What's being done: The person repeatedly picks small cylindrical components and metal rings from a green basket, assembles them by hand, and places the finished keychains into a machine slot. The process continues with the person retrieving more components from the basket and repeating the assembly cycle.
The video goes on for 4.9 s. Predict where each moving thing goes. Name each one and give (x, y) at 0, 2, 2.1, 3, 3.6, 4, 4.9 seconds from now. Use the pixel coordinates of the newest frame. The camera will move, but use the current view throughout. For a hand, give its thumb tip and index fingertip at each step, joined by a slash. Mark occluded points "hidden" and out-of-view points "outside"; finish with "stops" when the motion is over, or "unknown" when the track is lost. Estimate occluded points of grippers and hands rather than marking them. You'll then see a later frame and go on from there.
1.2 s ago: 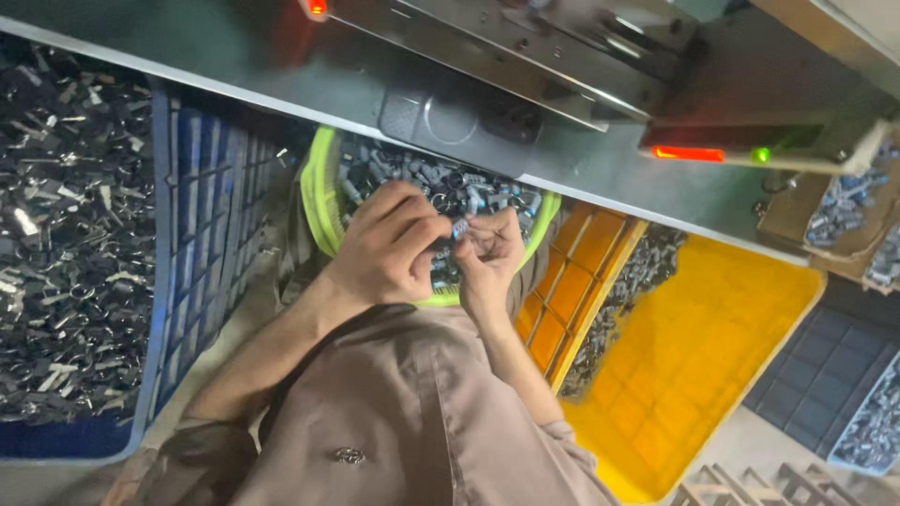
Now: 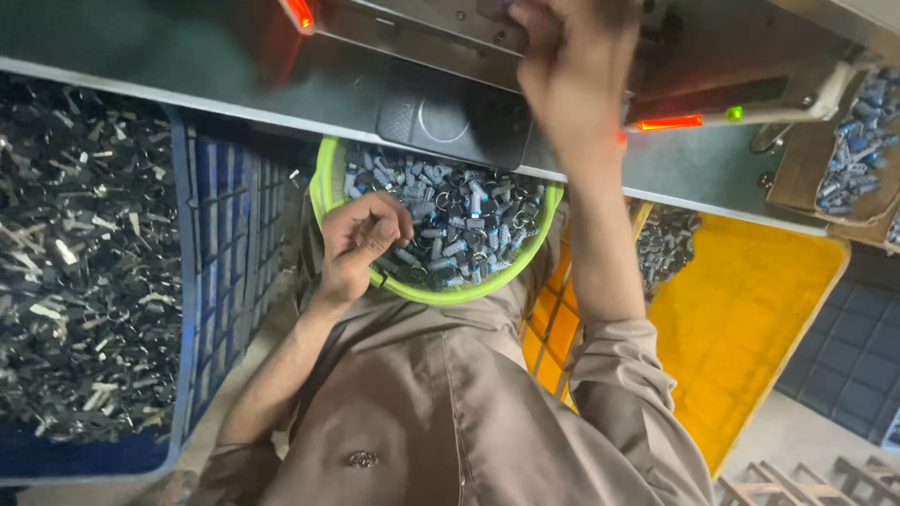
small blue-gray cylindrical component: hidden hidden hidden hidden (403, 188) (402, 195) (445, 204)
left hand: (393, 227)/(395, 235) (484, 221)/(459, 211) (488, 225)/(473, 211) (441, 248)/(435, 242) (356, 221)/(389, 234) (383, 216)/(390, 224) (251, 272)/(228, 251)

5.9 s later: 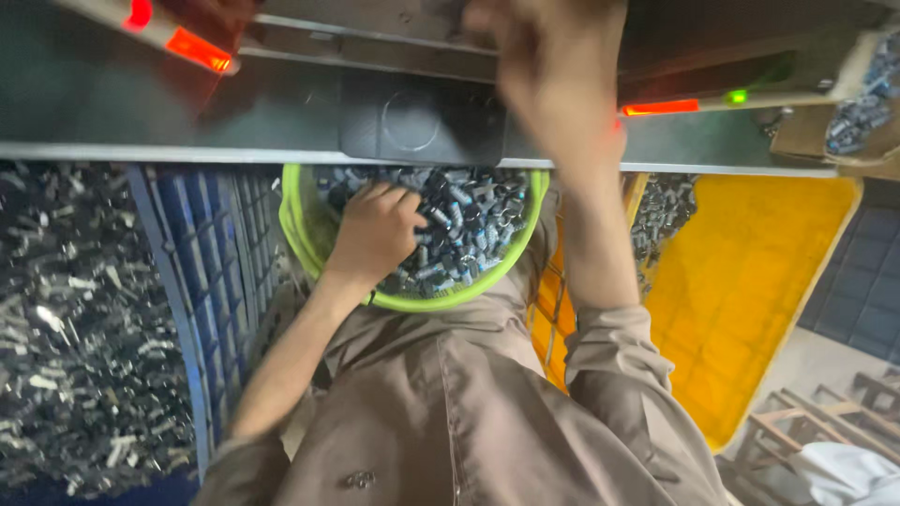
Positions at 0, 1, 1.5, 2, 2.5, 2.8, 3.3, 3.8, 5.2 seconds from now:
small blue-gray cylindrical component: hidden (434, 229) (463, 220) (512, 215) (488, 205) (576, 54) hidden hidden hidden
bunch of metal ring clips: hidden hidden hidden (357, 215) (332, 241) (337, 242) (342, 251) (373, 246) (372, 229)
left hand: (419, 222)/(413, 216) (433, 238)/(424, 211) (434, 228)/(434, 225) (360, 234)/(353, 218) (341, 251)/(336, 241) (346, 252)/(342, 245) (341, 258)/(359, 248) (401, 260)/(392, 241) (397, 238)/(385, 220)

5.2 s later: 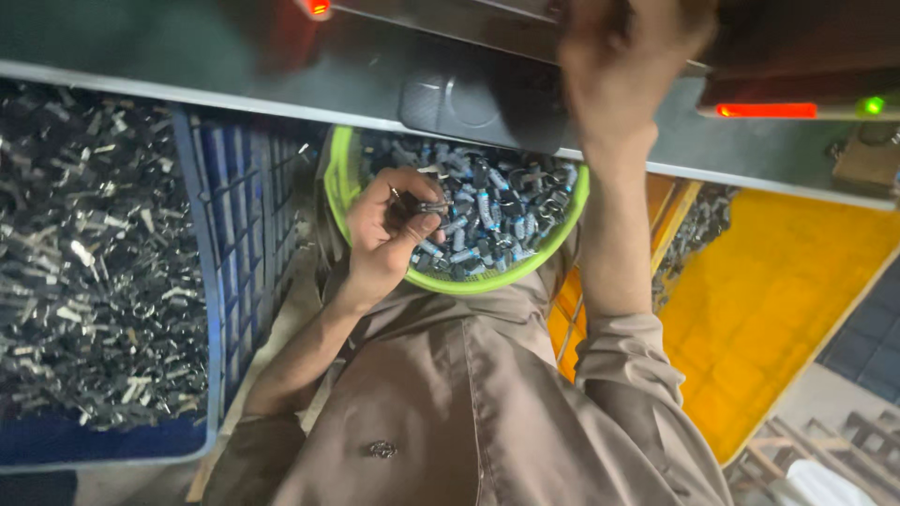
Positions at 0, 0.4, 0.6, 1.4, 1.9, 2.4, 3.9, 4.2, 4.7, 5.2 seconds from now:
small blue-gray cylindrical component: hidden (435, 203) (468, 209) (622, 23) hidden hidden hidden hidden hidden hidden
small blue-gray cylindrical component: hidden hidden hidden hidden hidden hidden hidden (457, 220) (441, 211) (646, 39)
bunch of metal ring clips: (415, 205) (396, 184) (423, 208) (377, 187) (374, 216) (397, 222) (401, 229) (386, 223) (389, 213) (391, 205)
left hand: (438, 218)/(429, 198) (427, 201)/(417, 176) (448, 233)/(435, 192) (377, 200)/(375, 181) (401, 226)/(382, 219) (423, 228)/(418, 209) (385, 224)/(397, 242) (401, 231)/(396, 222) (415, 223)/(416, 207) (402, 210)/(399, 190)
right hand: (594, 4)/outside (438, 214)/(451, 199) (467, 214)/(472, 202) (620, 21)/(670, 3) outside (448, 213)/(453, 199) (437, 209)/(449, 177) (443, 225)/(444, 203) (440, 215)/(464, 202) (619, 31)/(679, 27)

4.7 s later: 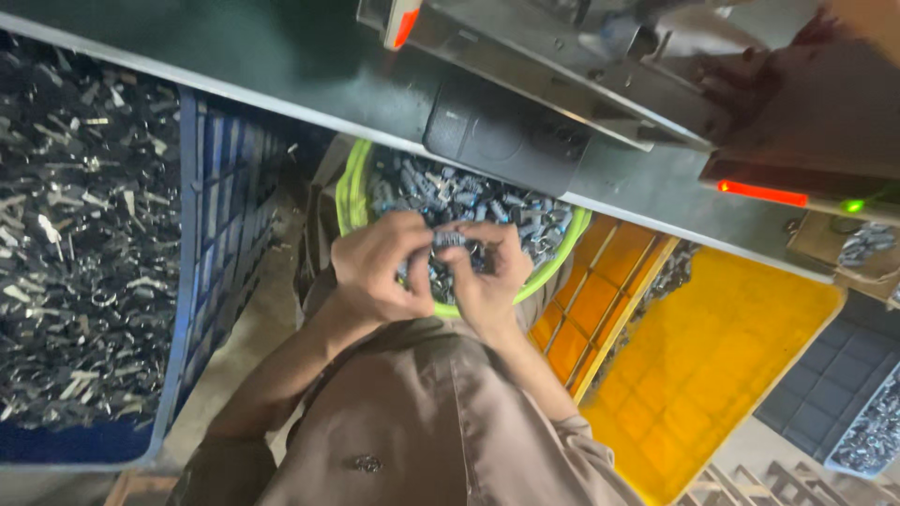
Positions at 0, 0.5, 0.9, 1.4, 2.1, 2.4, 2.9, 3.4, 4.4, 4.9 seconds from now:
small blue-gray cylindrical component: (449, 239) (666, 118) (617, 25) hidden hidden hidden hidden hidden hidden hidden
small blue-gray cylindrical component: hidden hidden hidden (433, 252) (497, 228) hidden hidden hidden hidden hidden
bunch of metal ring clips: (398, 235) (399, 226) (379, 240) (389, 245) (357, 237) (366, 211) (368, 215) (415, 247) (381, 323) (405, 350)
left hand: (422, 248)/(428, 233) (407, 232)/(409, 213) (412, 257)/(400, 238) (417, 259)/(409, 233) (386, 239)/(389, 227) (371, 218)/(375, 211) (374, 222)/(377, 204) (439, 261)/(429, 237) (416, 344)/(390, 333) (432, 369)/(411, 355)
right hand: (444, 242)/(470, 233) (641, 106)/(698, 114) (636, 48)/(647, 43) (448, 246)/(447, 231) (491, 237)/(518, 221) (637, 64)/(675, 69) (540, 187)/(559, 180) (475, 246)/(480, 236) unknown

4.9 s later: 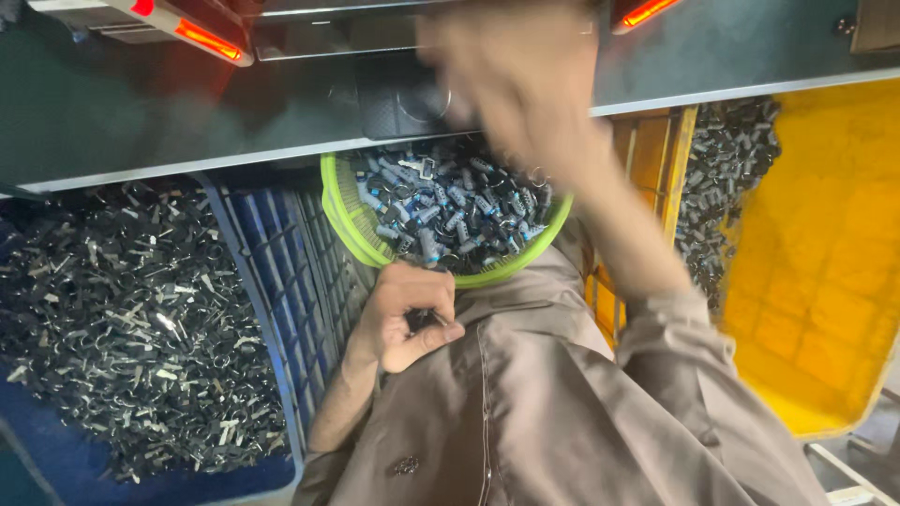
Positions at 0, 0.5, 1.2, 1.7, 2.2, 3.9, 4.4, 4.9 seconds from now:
small blue-gray cylindrical component: hidden (436, 232) (530, 158) hidden hidden hidden hidden hidden
bunch of metal ring clips: (425, 319) (402, 249) hidden hidden hidden hidden hidden hidden
left hand: (455, 328)/(434, 322) (424, 249)/(414, 217) (133, 349)/(85, 357) (413, 208)/(420, 174) (414, 204)/(419, 188) (377, 301)/(371, 281) (471, 254)/(462, 239) (462, 245)/(456, 221)
right hand: (467, 81)/(458, 58) (455, 231)/(453, 223) (532, 146)/(566, 128) unknown

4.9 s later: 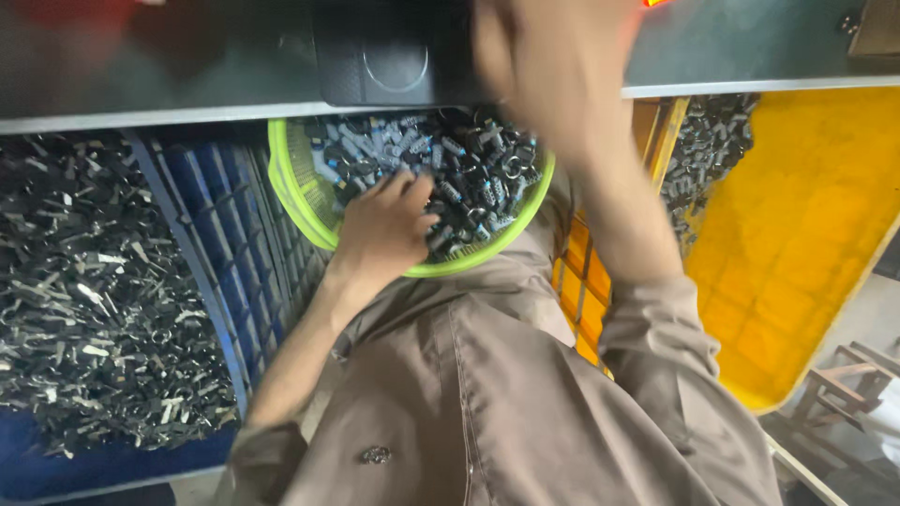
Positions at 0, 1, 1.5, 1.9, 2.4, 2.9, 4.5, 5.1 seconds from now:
small blue-gray cylindrical component: hidden (449, 194) (415, 143) (476, 90) outside hidden hidden hidden
metal ring clip: hidden hidden (349, 361) (321, 229) (315, 242) (339, 233) hidden hidden
left hand: (426, 223)/(421, 198) (406, 233)/(421, 211) (348, 368)/(339, 349) (318, 233)/(332, 226) (330, 239)/(360, 238) (357, 237)/(348, 220) (468, 231)/(475, 214) (450, 213)/(442, 194)
right hand: (456, 34)/(466, 19) (450, 192)/(464, 185) (416, 152)/(440, 140) (483, 101)/(493, 80) outside (394, 202)/(388, 194) (505, 27)/outside (482, 201)/(493, 187)

